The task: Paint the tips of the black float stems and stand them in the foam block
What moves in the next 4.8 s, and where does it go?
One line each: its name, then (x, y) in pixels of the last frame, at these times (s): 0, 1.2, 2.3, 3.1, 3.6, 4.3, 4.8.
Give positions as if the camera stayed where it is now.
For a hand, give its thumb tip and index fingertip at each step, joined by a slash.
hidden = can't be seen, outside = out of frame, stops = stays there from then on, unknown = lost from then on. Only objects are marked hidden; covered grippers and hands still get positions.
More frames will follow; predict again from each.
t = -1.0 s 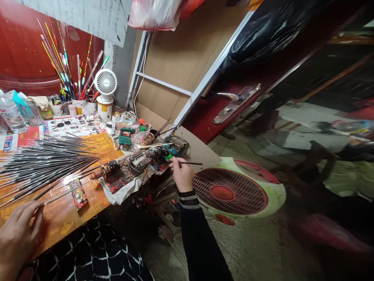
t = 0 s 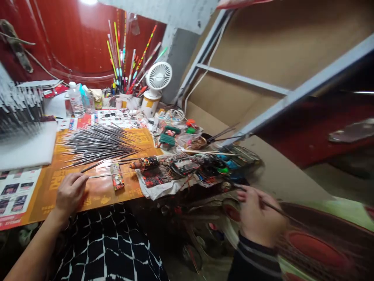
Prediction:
thin dark paintbrush: (263, 202) (117, 186) (119, 189) (117, 212) (116, 210) (115, 208) (115, 207)
black float stem: (108, 175) (98, 176) (99, 175) (96, 179) stops
left hand: (84, 181)/(88, 178) (72, 185)/(77, 181) (74, 183)/(78, 178) (73, 186)/(78, 182) stops
right hand: (247, 187)/(237, 186) (113, 185)/(113, 172) (116, 188)/(117, 178) (115, 207)/(110, 199) (114, 204)/(109, 195) stops

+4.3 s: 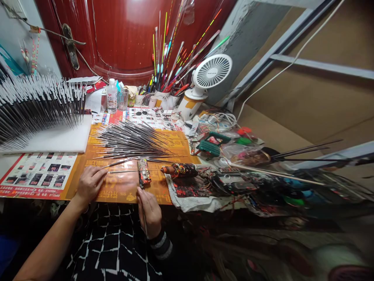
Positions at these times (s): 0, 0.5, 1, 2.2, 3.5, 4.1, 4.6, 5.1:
thin dark paintbrush: (143, 205) (143, 205) (124, 213) (116, 210) (117, 208) (122, 210) (163, 213) (210, 216)
black float stem: (125, 172) (125, 171) (126, 173) (124, 175) (61, 102) hidden hidden hidden
left hand: (105, 174)/(108, 172) (105, 174)/(108, 172) (105, 176)/(108, 173) (106, 177)/(109, 175) (59, 91)/(63, 96) (80, 121)/(84, 122) (107, 164)/(106, 165) (118, 177)/(114, 174)
right hand: (140, 200)/(139, 190) (140, 199)/(141, 189) (123, 208)/(118, 199) (117, 206)/(110, 197) (119, 213)/(112, 207) (124, 212)/(117, 204) unknown

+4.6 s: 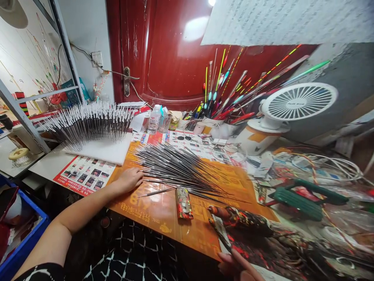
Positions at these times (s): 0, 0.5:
thin dark paintbrush: (211, 261) outside
left hand: (143, 179)/(141, 180) (152, 196)/(148, 192)

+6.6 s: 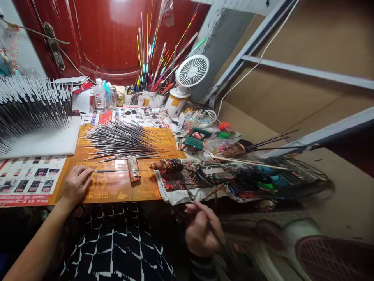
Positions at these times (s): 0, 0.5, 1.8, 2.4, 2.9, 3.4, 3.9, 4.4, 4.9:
thin dark paintbrush: (209, 225) (166, 217) (108, 211) (108, 211) (115, 214) (135, 205) stops
left hand: (90, 174)/(94, 171) (91, 173)/(95, 171) (97, 178)/(99, 175) (97, 178)/(100, 174) (96, 177)/(99, 175) (95, 176)/(98, 173) stops
right hand: (202, 212)/(194, 202) (159, 207)/(155, 198) (108, 206)/(100, 197) (108, 205)/(101, 196) (115, 207)/(107, 199) (133, 200)/(130, 190) (131, 198)/(129, 189) (132, 198)/(130, 188) (133, 199)/(131, 191)

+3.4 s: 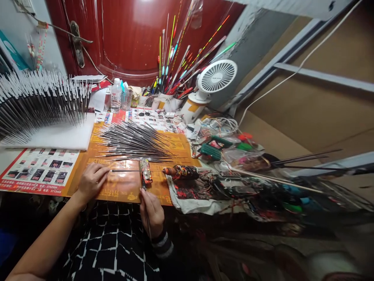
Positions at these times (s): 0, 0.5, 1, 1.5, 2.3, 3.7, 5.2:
thin dark paintbrush: (146, 206) (145, 204) (145, 204) (146, 204) (144, 200) (166, 198) (158, 186)
black float stem: (126, 171) (126, 171) (127, 170) (127, 171) (69, 102) hidden hidden
left hand: (107, 172)/(110, 170) (107, 172)/(111, 169) (107, 172)/(110, 170) (107, 171)/(110, 170) (69, 95)/(71, 100) (102, 170)/(103, 171) (100, 170)/(101, 168)
right hand: (143, 201)/(143, 191) (142, 199)/(142, 190) (143, 199)/(143, 188) (143, 201)/(144, 192) (142, 206)/(143, 198) (161, 194)/(163, 184) (154, 184)/(161, 171)

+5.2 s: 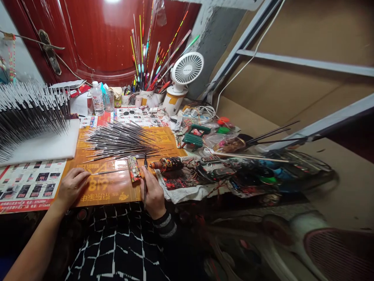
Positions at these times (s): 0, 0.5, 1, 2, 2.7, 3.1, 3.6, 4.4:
thin dark paintbrush: (145, 183) (147, 189) (138, 206) (139, 207) (138, 204) (138, 204) (262, 239) (321, 197)
left hand: (88, 178)/(90, 175) (92, 177)/(95, 176) (94, 178)/(97, 177) (95, 178)/(97, 176) (94, 179)/(97, 176) (94, 178)/(97, 176) (93, 178)/(96, 174) (94, 181)/(101, 173)
right hand: (142, 182)/(145, 169) (144, 187)/(146, 174) (134, 199)/(132, 191) (135, 198)/(132, 190) (134, 197)/(131, 188) (135, 196)/(132, 188) (240, 211)/(234, 198) (292, 181)/(274, 180)

